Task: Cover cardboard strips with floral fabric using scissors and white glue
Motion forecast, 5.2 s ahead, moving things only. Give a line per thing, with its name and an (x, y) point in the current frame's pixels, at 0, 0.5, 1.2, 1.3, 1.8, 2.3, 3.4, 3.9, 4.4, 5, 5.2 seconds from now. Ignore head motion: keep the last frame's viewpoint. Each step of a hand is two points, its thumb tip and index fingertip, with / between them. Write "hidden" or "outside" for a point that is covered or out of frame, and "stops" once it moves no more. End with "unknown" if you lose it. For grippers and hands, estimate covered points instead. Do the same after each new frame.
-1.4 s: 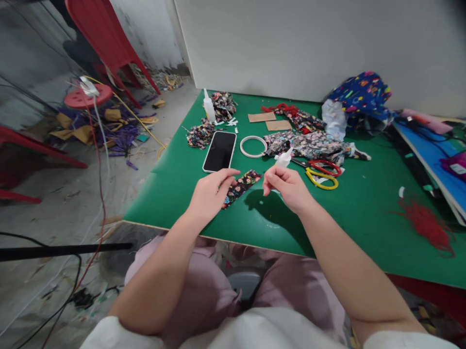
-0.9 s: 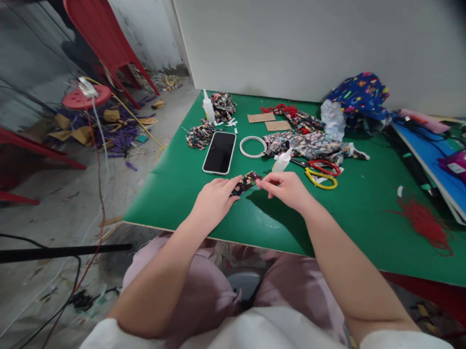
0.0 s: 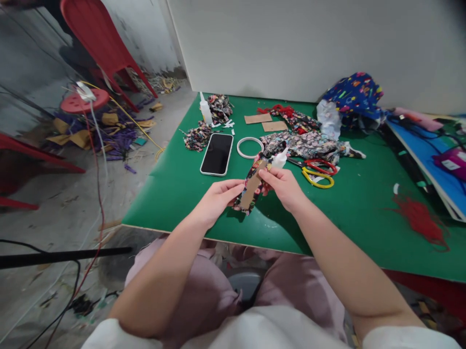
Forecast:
cardboard strip covered in floral fabric: (251, 185) (256, 185) (247, 171) (247, 169) (250, 189) (249, 191) (199, 149) (211, 147) (239, 150) (264, 161) (264, 163)
left hand: (246, 187)/(250, 181) (254, 189)/(259, 192) (248, 184)/(247, 189) (245, 181)/(246, 186) (246, 183)/(250, 188) (241, 179)/(245, 181) (219, 163)/(216, 154) (225, 160)/(223, 149) (251, 164)/(248, 154) (267, 161)/(268, 164) (270, 162)/(270, 165)
right hand: (259, 171)/(257, 181) (262, 168)/(260, 182) (250, 184)/(256, 189) (249, 185)/(255, 190) (258, 174)/(255, 179) (256, 178)/(253, 178) (249, 185)/(239, 178) (281, 210)/(277, 192) (304, 212)/(305, 193) (352, 198)/(348, 190) (331, 175)/(320, 165)

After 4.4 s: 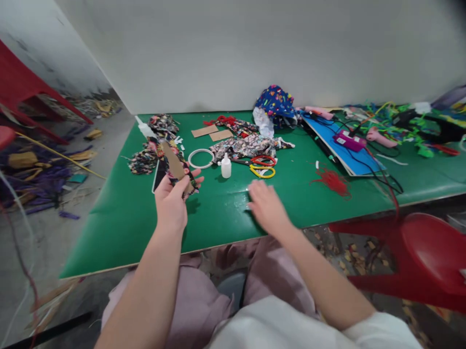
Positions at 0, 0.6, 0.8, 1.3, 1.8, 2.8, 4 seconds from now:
cardboard strip covered in floral fabric: (175, 166) (202, 170) (202, 171) (192, 173) (144, 164) (171, 170) (172, 171)
scissors with red and yellow handles: (257, 165) (257, 165) (254, 165) (268, 169) (246, 170) (229, 176) (228, 177)
left hand: (189, 176)/(187, 167) (202, 169)/(208, 171) (206, 170)/(209, 171) (193, 168)/(200, 158) (156, 159)/(158, 151) (179, 166)/(184, 161) (181, 167)/(185, 162)
right hand: (254, 202)/(252, 186) (286, 181)/(284, 175) (268, 167)/(260, 161) (267, 171)/(271, 167) (229, 182)/(233, 161) (222, 180)/(225, 163) (222, 180)/(226, 167)

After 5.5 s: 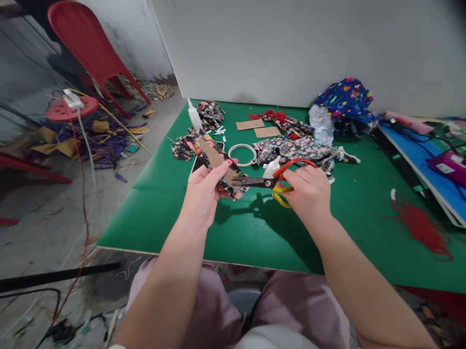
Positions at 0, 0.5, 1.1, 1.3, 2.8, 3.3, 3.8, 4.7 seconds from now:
cardboard strip covered in floral fabric: (220, 166) (208, 160) (202, 168) (225, 177) (249, 180) (255, 186) (253, 204) (235, 186)
scissors with red and yellow handles: (274, 183) (277, 182) (277, 184) (291, 177) (305, 176) (299, 179) (299, 185) (271, 186)
left hand: (230, 165)/(234, 159) (220, 159)/(223, 155) (226, 163)/(214, 148) (249, 175)/(237, 161) unknown
right hand: (279, 179)/(282, 179) (267, 192)/(278, 172) (257, 193)/(265, 192) (265, 185)/(277, 183) (279, 179)/(290, 178) (278, 180)/(288, 178) (275, 188)/(286, 182) (263, 193)/(274, 182)

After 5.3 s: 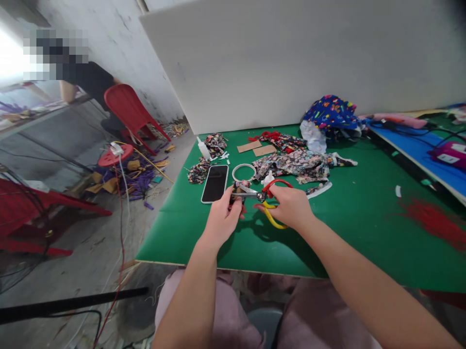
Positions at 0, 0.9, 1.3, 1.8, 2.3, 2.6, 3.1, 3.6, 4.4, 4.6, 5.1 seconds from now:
cardboard strip covered in floral fabric: (236, 199) (238, 199) (239, 200) (239, 202) (240, 201) (237, 201) (249, 217) (246, 208) (234, 201) (243, 208) (246, 210)
scissors with red and yellow handles: (264, 198) (264, 197) (265, 198) (264, 198) (263, 198) (265, 191) (294, 190) (286, 191) (281, 196) (281, 195) (275, 195)
left hand: (241, 197)/(243, 192) (243, 198)/(246, 194) (244, 198)/(245, 195) (245, 198)/(245, 197) (246, 199)/(245, 195) (243, 198)/(241, 194) (255, 205)/(257, 204) (254, 207)/(254, 199) (243, 206)/(252, 197) (248, 200)/(243, 187) (254, 204)/(248, 184)
right hand: (259, 203)/(268, 195) (258, 203)/(270, 197) (258, 203)/(270, 199) (258, 203)/(270, 199) (259, 203)/(271, 200) (255, 202)/(269, 194) (270, 198)/(280, 174) (266, 198)/(274, 177) (263, 200)/(268, 184) stops

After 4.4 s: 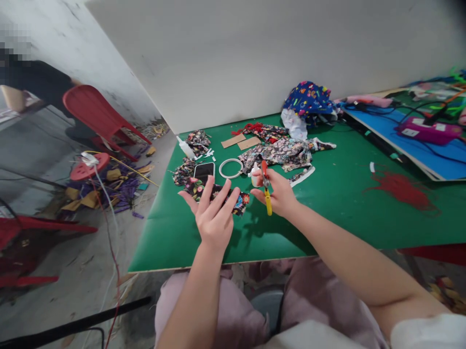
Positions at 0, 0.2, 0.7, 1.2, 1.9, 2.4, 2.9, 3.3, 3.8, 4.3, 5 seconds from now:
cardboard strip covered in floral fabric: (221, 198) (231, 203) (235, 205) (238, 205) (236, 183) (216, 195) (194, 194) (197, 193) stops
scissors with red and yellow handles: (267, 186) (266, 185) (262, 186) (262, 189) (285, 169) (273, 176) (252, 188) stops
left hand: (230, 201)/(238, 191) (235, 195)/(229, 183) (241, 198)/(234, 178) (245, 206)/(238, 178) (252, 195)/(250, 195) (234, 190)/(236, 187) (211, 188)/(215, 188) stops
right hand: (250, 193)/(253, 176) (251, 192)/(253, 176) (250, 194)/(252, 180) (248, 198)/(243, 183) (258, 179)/(260, 167) (252, 184)/(254, 175) (248, 196)/(256, 184) (248, 196)/(254, 184) (247, 196)/(255, 186) stops

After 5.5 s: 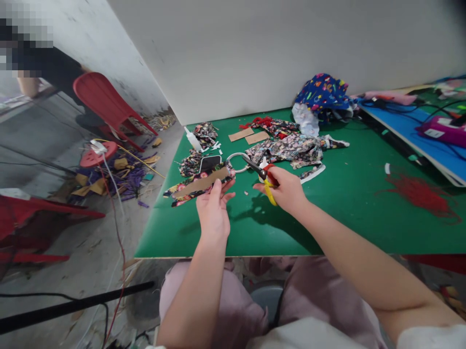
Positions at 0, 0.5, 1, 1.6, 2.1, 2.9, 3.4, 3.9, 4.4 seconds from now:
cardboard strip covered in floral fabric: (201, 184) (221, 175) (221, 181) (237, 188) (243, 192) (203, 184) (192, 184) (187, 185) (186, 187)
scissors with red and yellow handles: (264, 177) (263, 183) (262, 181) (274, 167) (283, 162) (257, 175) (256, 179) (259, 175) (255, 180)
left hand: (219, 180)/(223, 179) (230, 185)/(230, 179) (228, 186)/(226, 176) (242, 195)/(236, 180) (229, 193)/(243, 177) (210, 184)/(214, 184) (196, 182)/(204, 186) (194, 185)/(200, 185) (192, 188)/(198, 189)
right hand: (255, 185)/(266, 183) (254, 191)/(266, 189) (254, 193)/(268, 177) (265, 180)/(275, 162) (268, 171)/(280, 154) (259, 188)/(261, 167) (260, 191)/(258, 171) (259, 188)/(264, 171) (254, 195)/(261, 176)

